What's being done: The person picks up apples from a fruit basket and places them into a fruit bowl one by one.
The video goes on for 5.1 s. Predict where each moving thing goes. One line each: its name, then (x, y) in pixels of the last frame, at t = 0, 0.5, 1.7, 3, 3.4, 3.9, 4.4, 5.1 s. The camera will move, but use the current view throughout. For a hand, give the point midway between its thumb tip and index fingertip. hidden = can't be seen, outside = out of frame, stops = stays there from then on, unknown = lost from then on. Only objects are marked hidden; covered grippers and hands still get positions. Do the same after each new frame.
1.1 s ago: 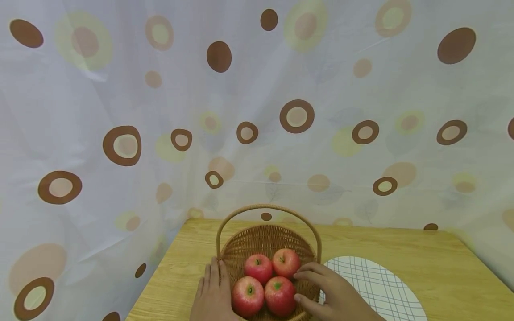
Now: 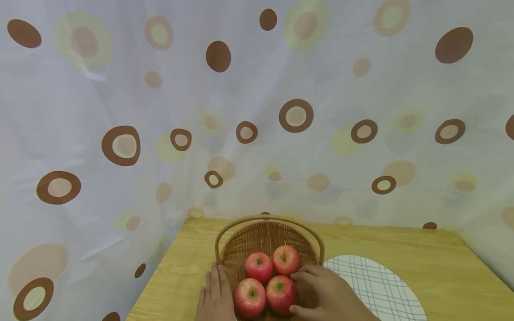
red apple: (282, 295) (282, 295) (281, 293) (281, 299) (281, 288) (284, 284) (297, 279) (310, 281)
right hand: (293, 289) (286, 287) (285, 295) (279, 302) (280, 286) (282, 281) (295, 275) (309, 277)

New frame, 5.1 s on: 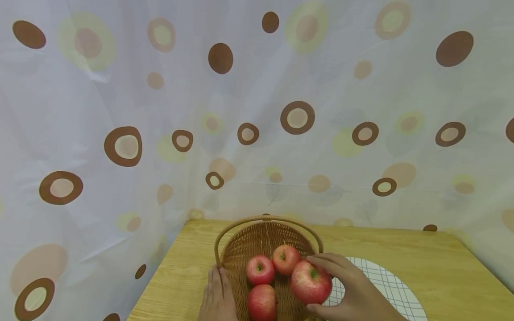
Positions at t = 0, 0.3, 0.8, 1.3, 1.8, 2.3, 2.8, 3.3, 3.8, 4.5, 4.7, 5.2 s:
red apple: (312, 283) (322, 280) (328, 280) (335, 280) (340, 281) (353, 279) (363, 276) (370, 274) (375, 272) stops
right hand: (310, 278) (320, 276) (326, 276) (334, 277) (339, 277) (351, 276) (360, 274) (366, 269) (369, 267) stops

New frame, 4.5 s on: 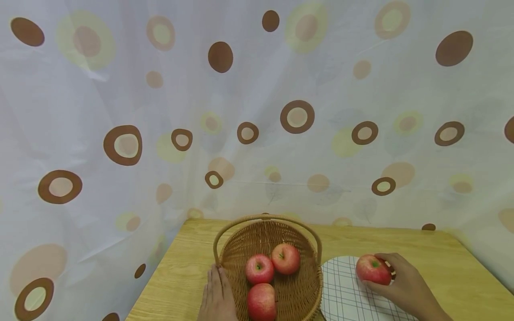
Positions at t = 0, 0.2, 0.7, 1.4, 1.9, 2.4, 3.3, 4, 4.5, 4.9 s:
right hand: (369, 266) (370, 266) (370, 266) (373, 267) (374, 266) (370, 264) (352, 262) (342, 265) (332, 270) (325, 272)

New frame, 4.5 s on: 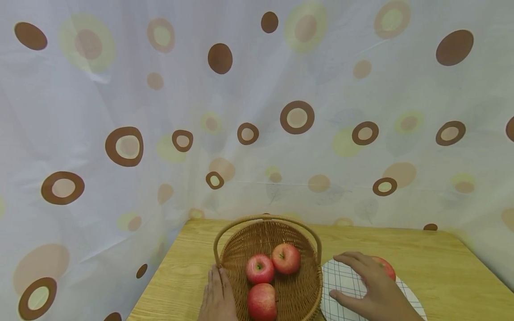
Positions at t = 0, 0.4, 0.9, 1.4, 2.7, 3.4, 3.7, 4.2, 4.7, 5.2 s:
right hand: (332, 270) (325, 272) (318, 274) (308, 277) (286, 288) (276, 292) (275, 292) (273, 298) (266, 300) (257, 301)

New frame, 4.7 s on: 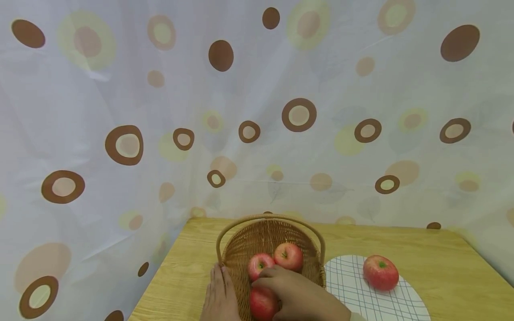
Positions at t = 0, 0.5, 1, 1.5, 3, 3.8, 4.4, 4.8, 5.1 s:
red apple: (264, 301) (264, 302) (265, 302) (263, 304) (283, 289) (296, 285) (306, 285) (313, 283) (321, 282)
right hand: (268, 300) (259, 300) (258, 301) (260, 301) (284, 283) (296, 282) (308, 280) (313, 279) (321, 278)

